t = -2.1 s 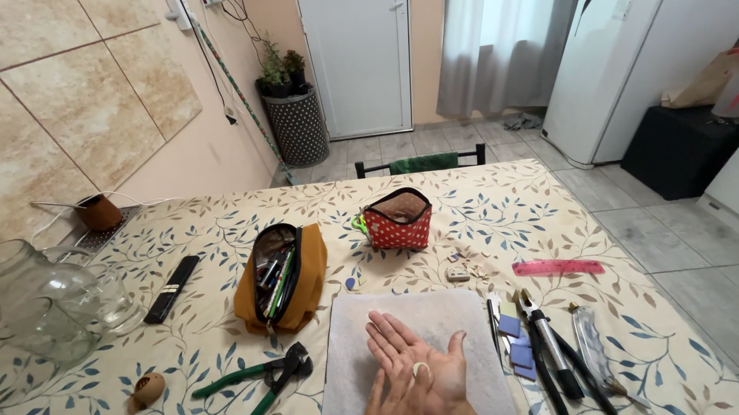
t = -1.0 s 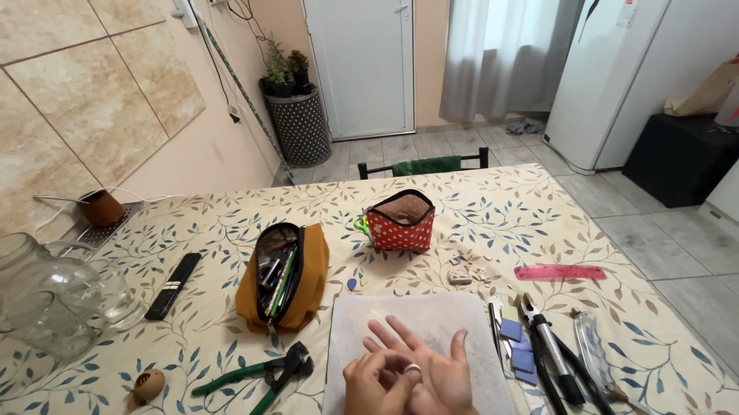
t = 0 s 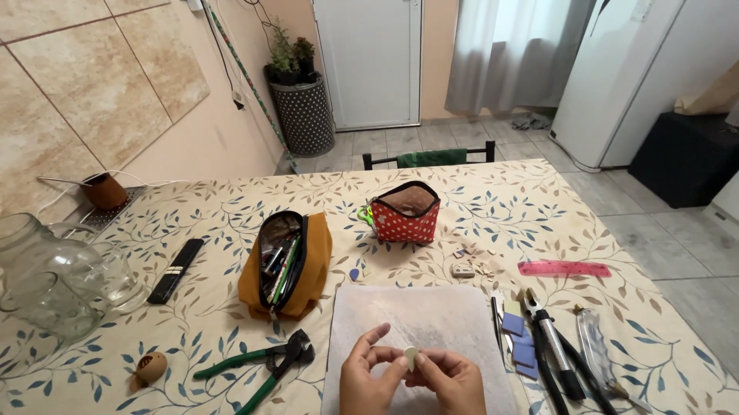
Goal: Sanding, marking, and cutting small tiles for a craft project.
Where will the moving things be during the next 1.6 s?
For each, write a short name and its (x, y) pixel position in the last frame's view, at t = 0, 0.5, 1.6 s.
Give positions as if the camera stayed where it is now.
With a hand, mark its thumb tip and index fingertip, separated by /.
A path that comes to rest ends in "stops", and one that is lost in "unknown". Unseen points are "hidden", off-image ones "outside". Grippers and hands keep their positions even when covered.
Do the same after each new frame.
left hand: (404, 357)/(389, 326) (392, 349)/(404, 350) (404, 358)/(405, 364)
right hand: (417, 357)/(411, 354) (415, 362)/(412, 359) (407, 370)/(413, 368)

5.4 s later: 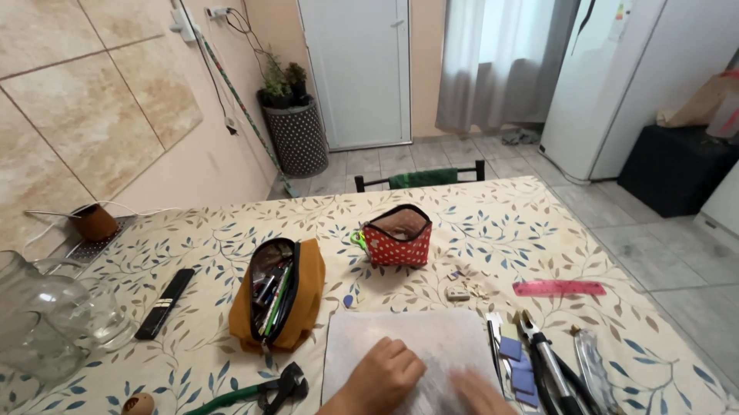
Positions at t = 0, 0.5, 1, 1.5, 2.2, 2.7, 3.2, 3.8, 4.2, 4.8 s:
pale green teardrop tile: hidden hidden hidden hidden (397, 315) (406, 329) (409, 331) (409, 327) (406, 321) (402, 312)
left hand: (411, 367)/(409, 375) (416, 372)/(420, 377) (408, 368)/(417, 371) (381, 339)/(386, 351) (403, 319)/(400, 310) (410, 331)/(410, 324) (413, 337)/(412, 325) (404, 321)/(406, 321) (402, 317)/(403, 317) (407, 321)/(402, 297)
right hand: (457, 397)/(450, 363) (439, 393)/(435, 329) (442, 381)/(434, 330) (436, 408)/(433, 338) (406, 324)/(401, 306) (409, 333)/(406, 329) (414, 329)/(412, 325) (411, 327)/(410, 323) (407, 334)/(411, 318) (412, 318)/(407, 311)

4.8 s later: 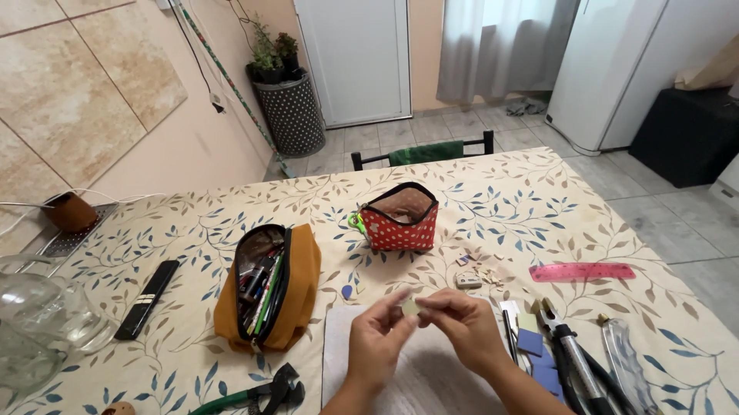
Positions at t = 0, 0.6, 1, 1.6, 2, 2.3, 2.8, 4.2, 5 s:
pale green teardrop tile: (410, 307) (412, 312) (412, 312) (407, 316) (408, 315) (408, 315) (408, 337) hidden (396, 329)
left hand: (417, 317)/(409, 289) (413, 323)/(408, 300) (386, 300)/(387, 293) (394, 308)/(405, 309) (404, 306)/(405, 311) (386, 310)/(407, 309) (409, 336)/(412, 331) (425, 376)/(429, 373) (398, 329)/(394, 324)
right hand: (421, 312)/(416, 305) (427, 313)/(422, 309) (427, 314)/(422, 309) (419, 318)/(416, 314) (420, 318)/(416, 315) (423, 315)/(419, 313) (416, 329)/(409, 327) (460, 412)/(430, 311) (420, 354)/(407, 319)

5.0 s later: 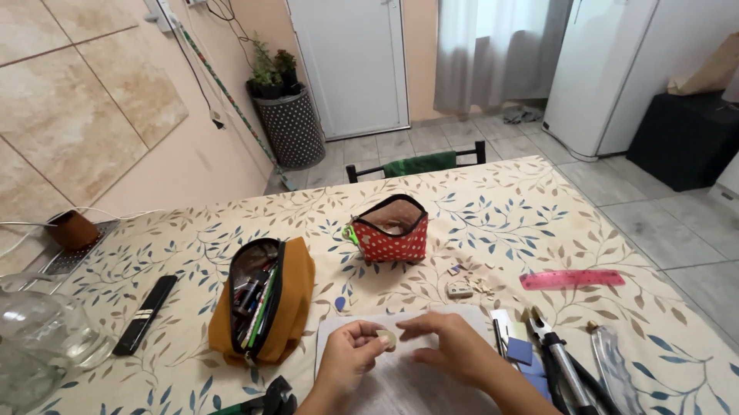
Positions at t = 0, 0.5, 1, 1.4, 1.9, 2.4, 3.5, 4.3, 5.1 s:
pale green teardrop tile: (387, 339) (391, 345) (394, 348) (402, 342) (413, 320) (395, 347) hidden (365, 333) hidden
left hand: (389, 338)/(386, 334) (397, 346)/(392, 342) (397, 346)/(392, 340) (399, 342)/(397, 322) (409, 355)/(405, 320) (320, 319)/(404, 313) (306, 310)/(396, 297) (290, 306)/(377, 293) (319, 289)/(336, 286)
right hand: (410, 363)/(398, 328) (401, 344)/(395, 348) (407, 332)/(402, 345) (404, 344)/(406, 349) (417, 324)/(415, 328) (400, 345)/(402, 355) outside/(357, 325) (532, 295)/(477, 267) (552, 291)/(493, 259)

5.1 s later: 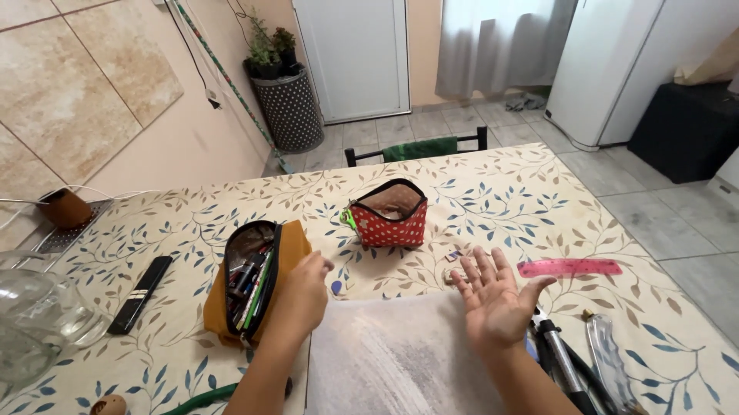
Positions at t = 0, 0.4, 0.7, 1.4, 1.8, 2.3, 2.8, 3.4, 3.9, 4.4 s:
blue square tile: (514, 338) (514, 338) (514, 338) (514, 338) (514, 338) (514, 339) (420, 376) (402, 380) stops
black and silver marker: (562, 364) (562, 364) (562, 364) (562, 364) (562, 364) (562, 364) (562, 364) (562, 364) (568, 363) (404, 355)
left hand: (314, 274)/(331, 271) (346, 269)/(360, 266) (346, 257)/(352, 259) (370, 286)/(351, 313) (343, 365)/(319, 387) (215, 366)/(250, 372) (227, 353)/(261, 362) (233, 355)/(264, 368) (260, 346)/(283, 363) (416, 360)/(411, 349)
right hand: (551, 280)/(491, 247) (547, 273)/(490, 246) (545, 272)/(488, 245) (648, 286)/(572, 223) (562, 293)/(555, 285) (506, 353)/(506, 329) (415, 396)/(409, 365) (528, 364)/(533, 353) (561, 383)/(584, 397) (419, 368)/(415, 363)

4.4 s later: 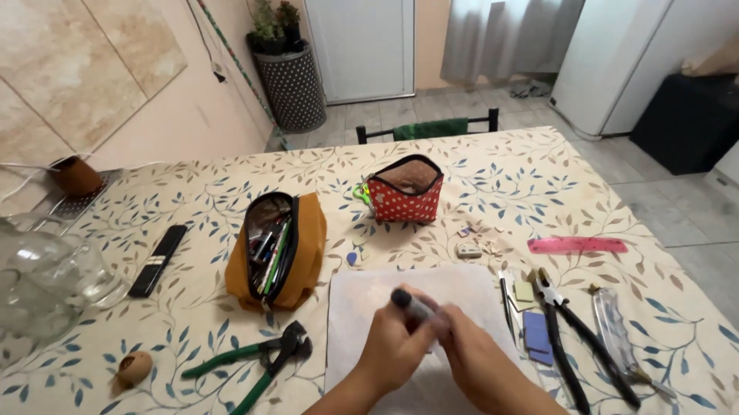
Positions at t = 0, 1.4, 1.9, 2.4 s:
black and silver marker: (425, 315) (355, 260) (411, 290) (426, 298)
left hand: (441, 317)/(433, 309) (381, 273)/(385, 260) (426, 304)/(428, 292) (440, 316)/(445, 306)
right hand: (438, 328)/(432, 325) (467, 264)/(406, 271) (471, 266)/(408, 266) (462, 272)/(406, 287)

